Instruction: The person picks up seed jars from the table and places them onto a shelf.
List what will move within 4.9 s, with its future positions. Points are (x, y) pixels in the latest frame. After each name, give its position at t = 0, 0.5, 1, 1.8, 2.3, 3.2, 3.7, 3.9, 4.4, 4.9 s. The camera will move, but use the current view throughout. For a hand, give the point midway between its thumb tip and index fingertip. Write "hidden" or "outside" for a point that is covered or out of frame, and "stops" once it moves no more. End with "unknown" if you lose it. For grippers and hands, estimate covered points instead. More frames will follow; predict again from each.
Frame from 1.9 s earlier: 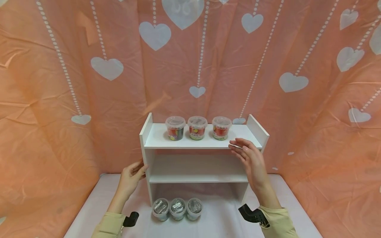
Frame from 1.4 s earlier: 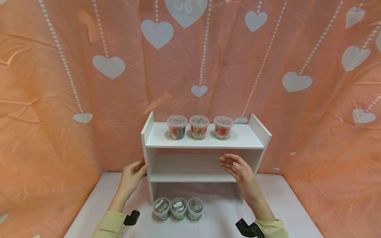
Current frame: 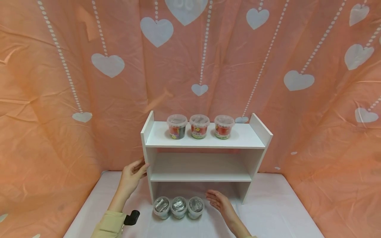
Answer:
small teal-label seed jar: (196, 208) (196, 208) (196, 208) (196, 208) (202, 211) (212, 210) (215, 200) (214, 196) (205, 184) (194, 173)
right hand: (209, 191) (207, 197) (199, 201) (195, 207) (200, 209) (211, 207) (214, 198) (213, 194) (204, 182) (192, 170)

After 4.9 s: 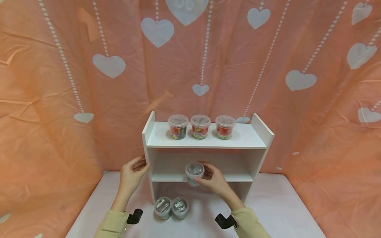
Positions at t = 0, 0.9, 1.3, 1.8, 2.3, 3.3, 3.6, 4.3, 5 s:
small teal-label seed jar: (195, 173) (186, 168) (183, 165) (180, 163) stops
right hand: (193, 171) (187, 166) (185, 164) (184, 162) (193, 162) (199, 177) (198, 181) (195, 187) (187, 195)

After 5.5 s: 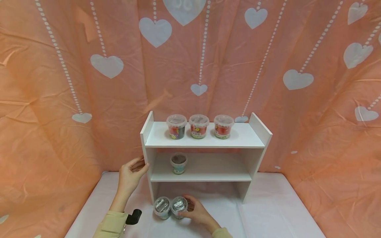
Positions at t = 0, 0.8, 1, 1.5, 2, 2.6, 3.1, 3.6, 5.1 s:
small teal-label seed jar: (179, 207) (180, 209) (183, 210) (195, 213) (204, 206) (207, 199) (207, 188) (206, 177) (201, 163)
right hand: (178, 205) (178, 209) (180, 209) (192, 209) (202, 203) (205, 196) (206, 185) (204, 174) (200, 159)

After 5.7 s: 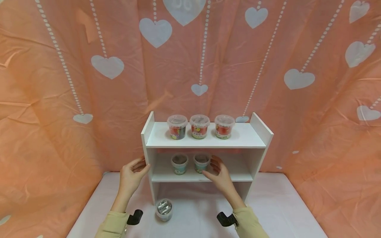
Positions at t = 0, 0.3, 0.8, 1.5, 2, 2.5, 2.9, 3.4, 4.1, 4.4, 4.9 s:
small teal-label seed jar: (164, 210) (164, 210) (164, 210) (164, 210) (164, 210) (164, 210) (165, 209) (164, 211) (167, 212) (176, 210) (195, 205)
right hand: (205, 163) (207, 173) (202, 187) (181, 199) (173, 205) (169, 208) (166, 209) (162, 211) (165, 211) (174, 209) (194, 204)

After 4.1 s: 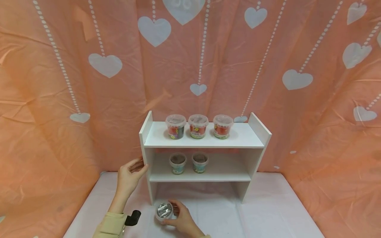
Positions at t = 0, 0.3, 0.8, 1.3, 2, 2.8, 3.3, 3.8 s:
small teal-label seed jar: (165, 212) (174, 209) (193, 205) (205, 201) (218, 190) (222, 169) (223, 166) (221, 163)
right hand: (163, 211) (172, 209) (192, 204) (204, 199) (217, 188) (220, 167) (221, 162) (220, 161)

